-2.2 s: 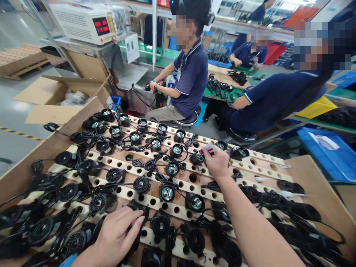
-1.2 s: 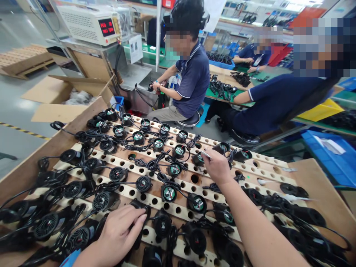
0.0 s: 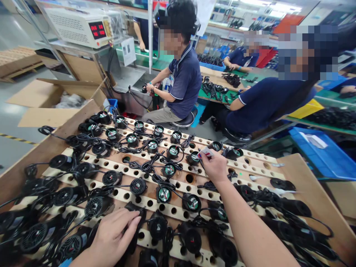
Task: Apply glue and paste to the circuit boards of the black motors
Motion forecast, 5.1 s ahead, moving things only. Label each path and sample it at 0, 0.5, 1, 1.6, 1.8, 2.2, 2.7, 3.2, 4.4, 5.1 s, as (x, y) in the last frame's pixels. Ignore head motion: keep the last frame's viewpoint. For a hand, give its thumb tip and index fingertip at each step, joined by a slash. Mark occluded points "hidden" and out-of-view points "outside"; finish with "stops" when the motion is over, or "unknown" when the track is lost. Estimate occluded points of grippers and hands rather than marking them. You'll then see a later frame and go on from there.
white and red paste tube: (205, 153) (215, 152) (209, 151) (216, 151) (245, 157) (244, 178) (149, 265) hidden outside outside
left hand: (136, 220)/(140, 216) (135, 219)/(140, 216) (135, 220)/(139, 215) (136, 218)/(140, 214) (134, 215)/(137, 214) (155, 251)/(159, 236) outside/(153, 235) unknown
right hand: (202, 152)/(202, 156) (210, 150)/(211, 154) (207, 150)/(208, 155) (211, 150)/(212, 156) (237, 151)/(242, 156) (240, 174)/(243, 176) outside/(146, 258) outside/(126, 264) (139, 173)/(138, 172) (130, 166)/(134, 167)

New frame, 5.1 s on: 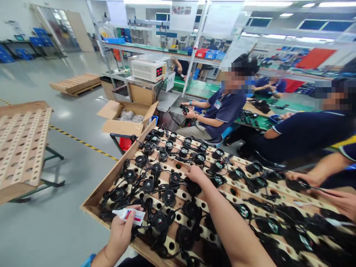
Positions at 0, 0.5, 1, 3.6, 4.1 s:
white and red paste tube: (130, 216) (124, 216) (152, 242) (120, 228) outside
left hand: (134, 210)/(138, 208) (131, 212)/(135, 214) (168, 246)/(160, 239) (119, 230)/(125, 228) (106, 234)/(118, 226)
right hand: (185, 174)/(187, 175) outside outside (119, 255)/(125, 242) outside

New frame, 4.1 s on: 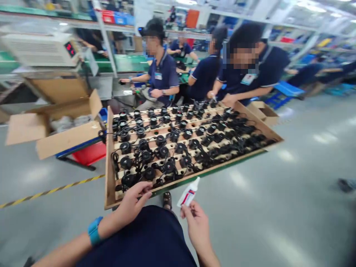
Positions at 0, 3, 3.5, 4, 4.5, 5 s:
round black motor cap: hidden hidden hidden (174, 133) (236, 143) (200, 124)
left hand: (149, 193)/(151, 186) (116, 128)/(115, 126) (116, 123)/(112, 122) (168, 132)/(168, 135) (225, 138)/(224, 139) (182, 131)/(182, 133)

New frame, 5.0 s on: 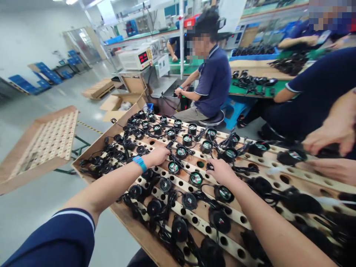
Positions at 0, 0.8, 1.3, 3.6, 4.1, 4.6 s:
small white glue bottle: (329, 202) hidden hidden (333, 206) (292, 207) (239, 208)
left hand: (166, 154)/(168, 157) (170, 160)/(168, 162) (168, 162)/(165, 165) (169, 162)/(166, 166) (169, 161)/(168, 164) (170, 159)/(170, 162)
right hand: (209, 170)/(207, 161) (211, 168)/(215, 163) (176, 171)/(174, 166) (346, 205)/(337, 205) unknown

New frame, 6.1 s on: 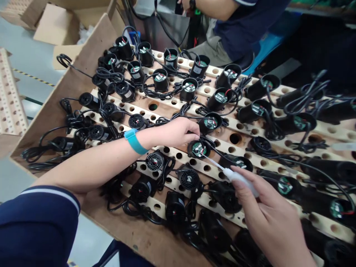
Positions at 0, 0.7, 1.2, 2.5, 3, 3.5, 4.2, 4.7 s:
small white glue bottle: (240, 182) (231, 171) (227, 168) stops
right hand: (238, 183)/(232, 169) (226, 171)/(223, 160) (223, 171)/(219, 157) (220, 169)/(220, 155) (218, 169)/(219, 155) (218, 169)/(219, 156) (219, 170)/(218, 156) (222, 171)/(218, 157)

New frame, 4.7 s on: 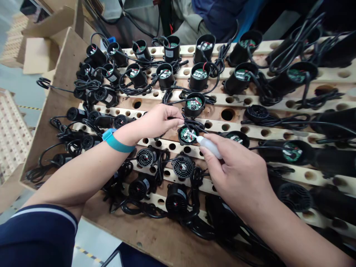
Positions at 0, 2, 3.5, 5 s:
small white glue bottle: (210, 146) (199, 125) (241, 146) (278, 111)
right hand: (207, 150)/(201, 136) (192, 125)/(201, 127) (229, 144)/(230, 143) (269, 117)/(267, 112)

